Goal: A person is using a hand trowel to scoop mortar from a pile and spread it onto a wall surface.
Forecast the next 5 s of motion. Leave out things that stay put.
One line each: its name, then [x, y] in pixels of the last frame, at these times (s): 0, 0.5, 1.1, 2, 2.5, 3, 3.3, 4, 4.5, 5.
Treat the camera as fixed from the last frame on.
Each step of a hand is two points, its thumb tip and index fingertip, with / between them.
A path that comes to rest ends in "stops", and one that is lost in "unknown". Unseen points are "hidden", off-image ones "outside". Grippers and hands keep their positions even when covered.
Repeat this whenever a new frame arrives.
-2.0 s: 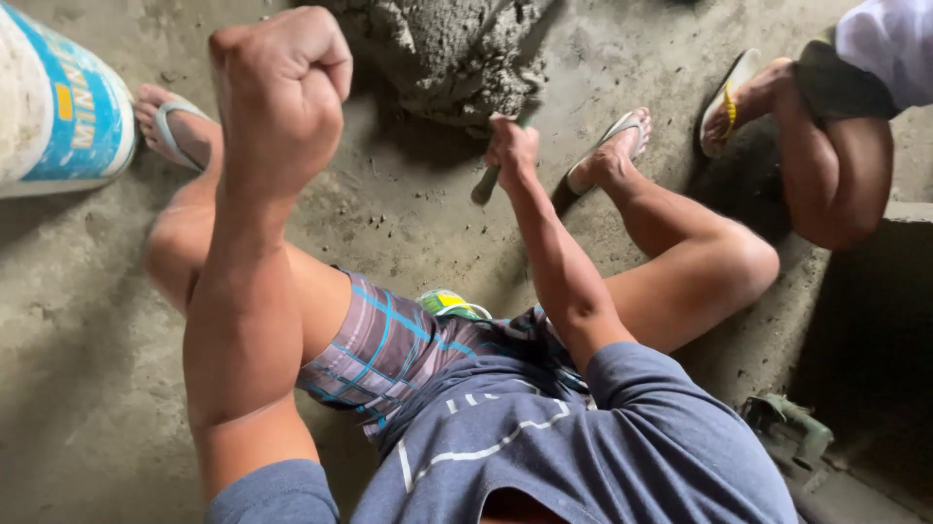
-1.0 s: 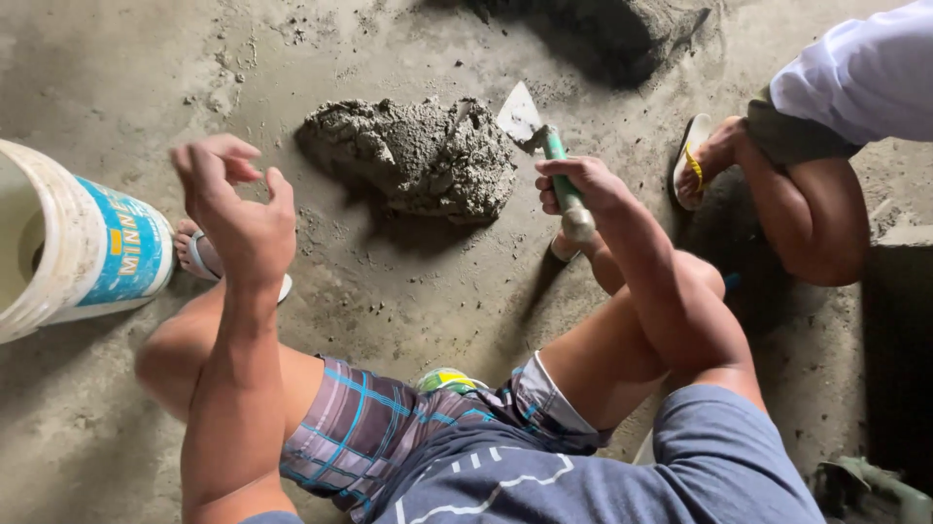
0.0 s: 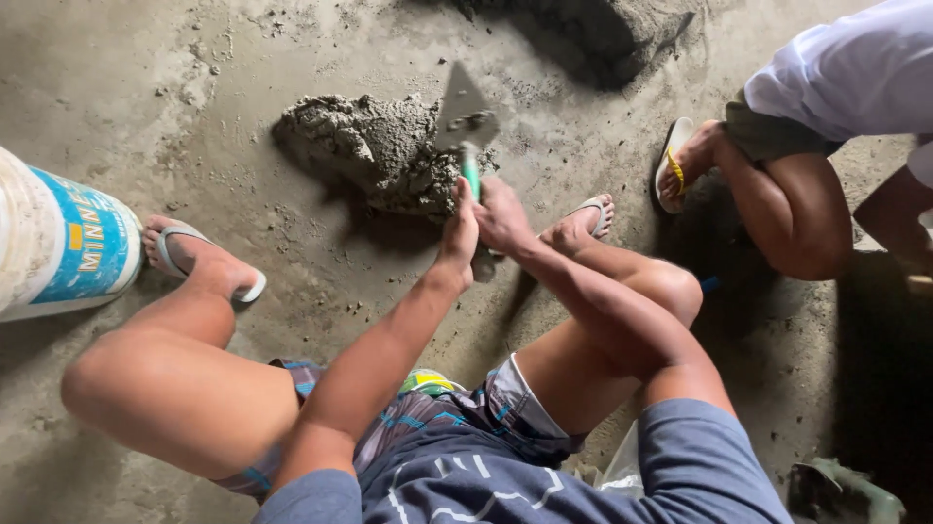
pointed trowel with green handle: [468, 151] [406, 174] [407, 196] [407, 200] [408, 207] [404, 206] [375, 202] [248, 196] [338, 148] [402, 178]
left hand: [464, 171]/[482, 211] [413, 208]/[393, 211] [390, 234]/[380, 226] [390, 244]/[382, 236] [393, 249]/[385, 242] [402, 232]/[393, 252] [383, 235]/[380, 258] [259, 208]/[261, 245] [346, 168]/[331, 187] [398, 227]/[386, 217]
right hand: [453, 197]/[463, 211] [313, 379]/[315, 360] [318, 382]/[337, 354] [344, 357]/[353, 336] [346, 405]/[357, 370] [415, 245]/[440, 242] [454, 198]/[477, 187] [517, 180]/[526, 163] [507, 199]/[512, 182] [522, 222]/[525, 186]

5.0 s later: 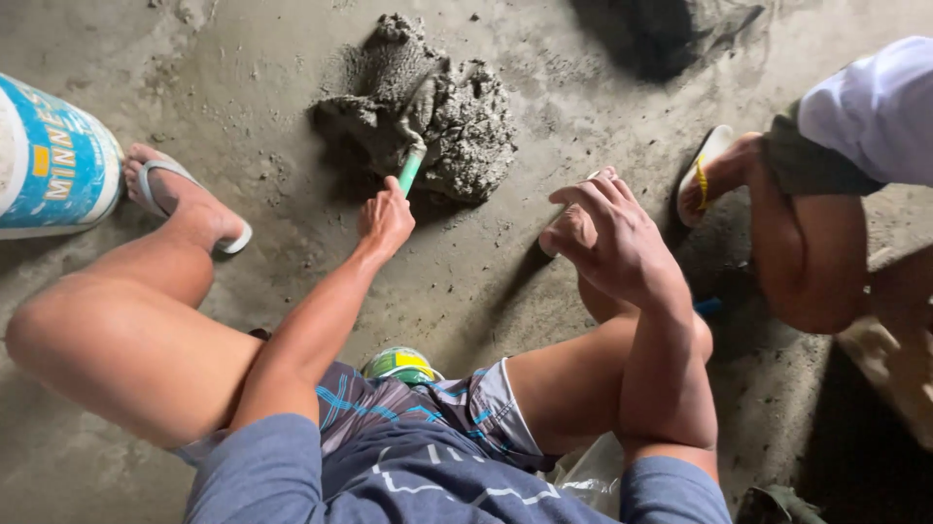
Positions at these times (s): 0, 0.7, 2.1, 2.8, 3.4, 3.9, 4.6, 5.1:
pointed trowel with green handle: [417, 150] [296, 181] [437, 162] [476, 148] [508, 146] [547, 136] [495, 172] [453, 182]
left hand: [405, 204]/[393, 190] [310, 217]/[296, 230] [449, 209]/[447, 206] [510, 202]/[505, 205] [461, 259]/[432, 249] [417, 237]/[422, 240] [393, 300]/[400, 297] [394, 304]/[403, 297]
right hand: [543, 241]/[553, 200] [550, 232]/[564, 199] [560, 224]/[576, 199] [521, 160]/[500, 185] [493, 196]/[498, 193] [529, 178]/[538, 187] [476, 206]/[483, 224] [463, 217]/[465, 216]

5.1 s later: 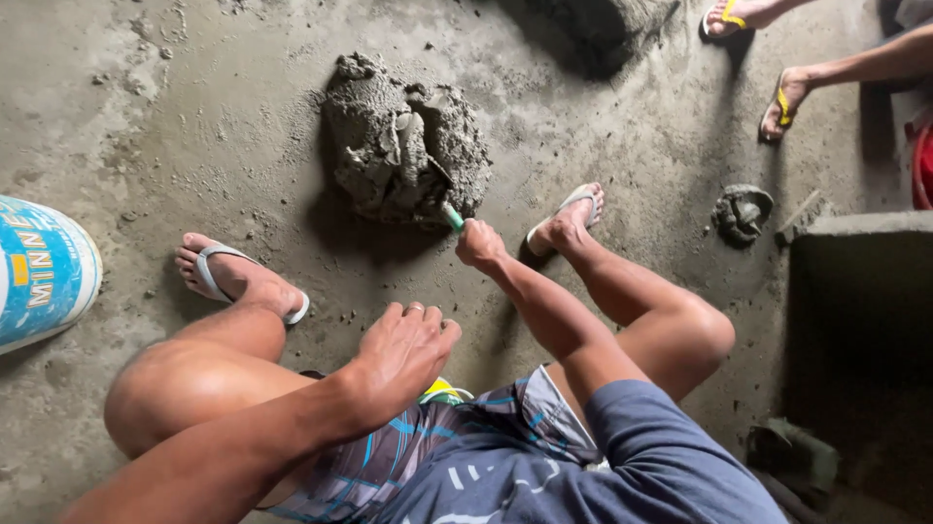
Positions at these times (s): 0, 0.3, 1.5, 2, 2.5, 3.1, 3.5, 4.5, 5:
pointed trowel with green handle: [446, 207] [487, 243] [493, 176] [495, 254] [396, 157] [482, 183] [414, 233] [481, 211] [427, 236]
left hand: [438, 341]/[442, 331] [498, 379]/[492, 382] [483, 397]/[478, 401] [481, 398]/[476, 412] [457, 392]/[461, 380] [465, 417]/[463, 408] [451, 399]/[444, 389] [422, 401]/[422, 388] [441, 396]/[438, 383]
right hand: [463, 238]/[463, 237] [502, 277]/[507, 274] [495, 218]/[494, 216] [540, 261]/[537, 272] [412, 190]/[408, 193] [505, 228]/[511, 214] [435, 264]/[433, 251] [470, 242]/[475, 250] [439, 270]/[443, 260]

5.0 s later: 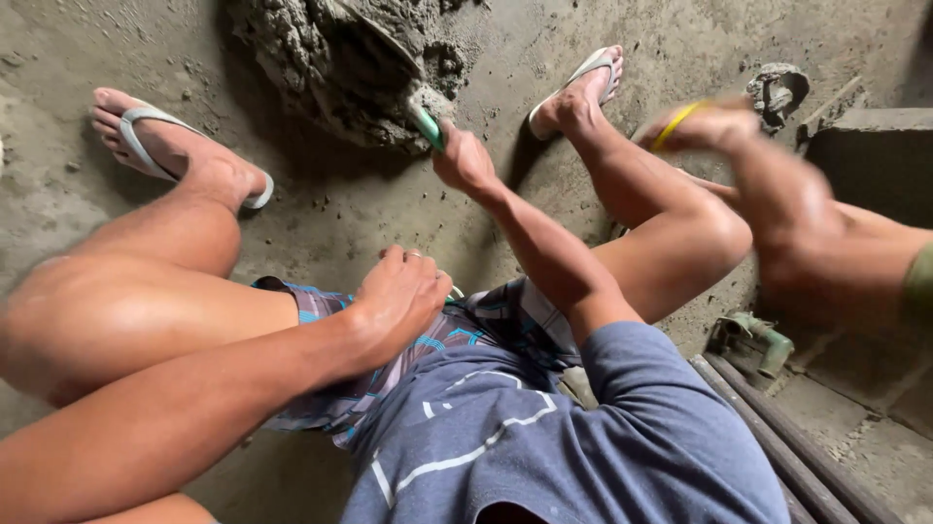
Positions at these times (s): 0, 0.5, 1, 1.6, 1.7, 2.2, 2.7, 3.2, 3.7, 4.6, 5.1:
pointed trowel with green handle: [414, 106] [478, 130] [449, 131] [445, 72] [460, 74] [459, 194] [370, 106] [445, 76] [355, 173] [446, 60] [488, 178]
left hand: [432, 294]/[429, 280] [435, 304]/[435, 286] [429, 293]/[427, 276] [434, 283]/[437, 271] [433, 274]/[435, 263] [437, 290]/[433, 278] [437, 297]/[431, 288] [437, 294]/[433, 282] [438, 301]/[434, 286] [484, 291]/[485, 295] [488, 293]/[482, 279]
right hand: [429, 150]/[434, 138] [494, 154]/[506, 156] [470, 153]/[483, 149] [437, 85]/[447, 114] [444, 85]/[459, 113] [466, 175]/[479, 173] [387, 140]/[405, 132] [424, 122]/[435, 129] [375, 201]/[381, 192] [419, 92]/[443, 108] [575, 115]/[586, 91]

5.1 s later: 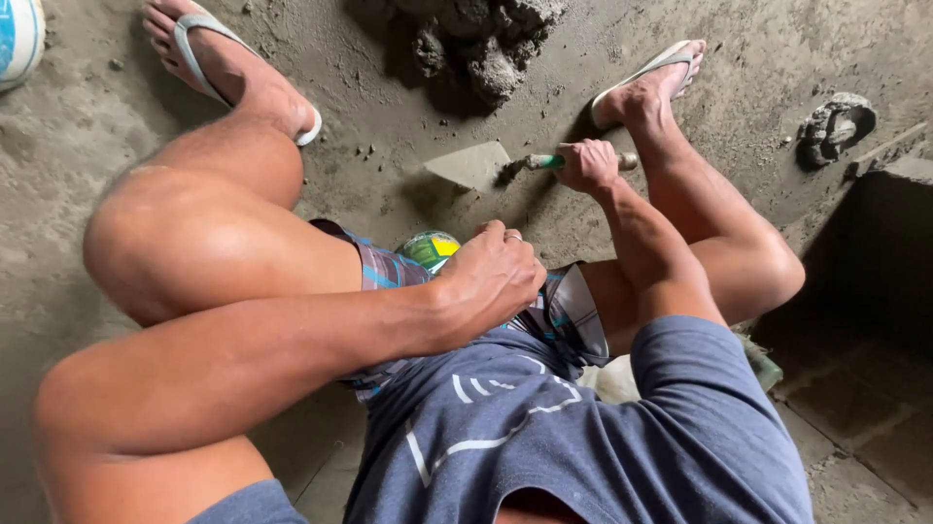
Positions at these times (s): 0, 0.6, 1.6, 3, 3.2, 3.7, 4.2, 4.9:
pointed trowel with green handle: [531, 162] [529, 57] [481, 110] [600, 18] [652, 18] outside outside [523, 4]
left hand: [529, 291]/[523, 275] [518, 268]/[520, 266] [510, 270]/[503, 256] [500, 302]/[482, 306] [501, 306]/[476, 312] [530, 280]/[517, 281] [606, 171]/[598, 159] [528, 77]/[505, 96]
right hand: [637, 115]/[655, 92] [555, 75]/[555, 82] [508, 135]/[513, 130] [558, 85]/[573, 106] [629, 101]/[647, 122] [664, 72]/[661, 95] [696, 70]/[674, 73] [597, 191]/[617, 168]

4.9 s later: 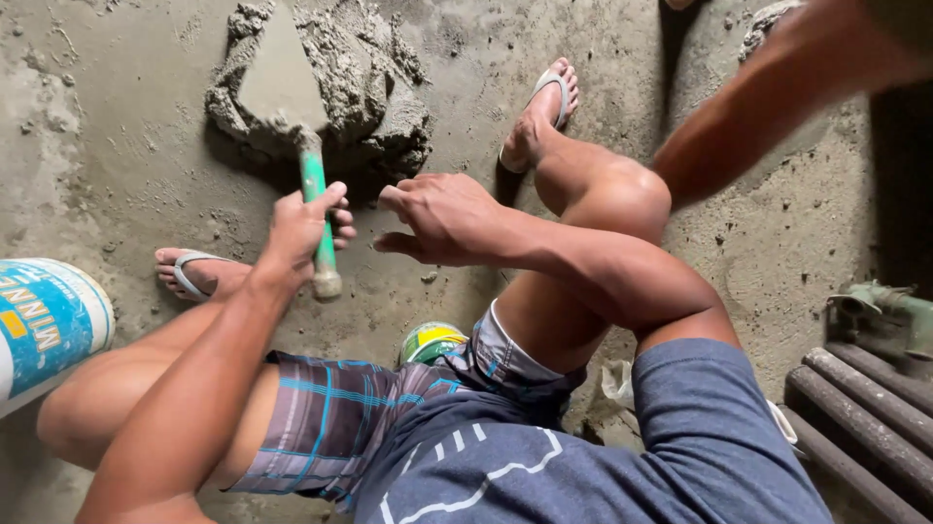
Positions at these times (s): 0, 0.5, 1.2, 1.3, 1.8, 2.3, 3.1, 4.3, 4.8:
pointed trowel with green handle: [308, 144] [389, 194] [441, 241] [419, 222] [345, 145] [303, 120] [391, 178] [367, 143] [429, 144]
left hand: [343, 184]/[343, 203] [402, 231]/[390, 231] [420, 258]/[417, 266] [416, 244]/[409, 252] [355, 161]/[352, 179] [303, 129]/[317, 171] [394, 186]/[410, 212] [344, 178]/[337, 195] unknown
right hand: [373, 245]/[400, 217] [443, 282]/[445, 249] [443, 280]/[445, 254] [439, 281]/[439, 250] [469, 184]/[475, 145] [469, 242]/[479, 204] [413, 236]/[422, 228] [373, 191]/[388, 197] [425, 215]/[440, 219]

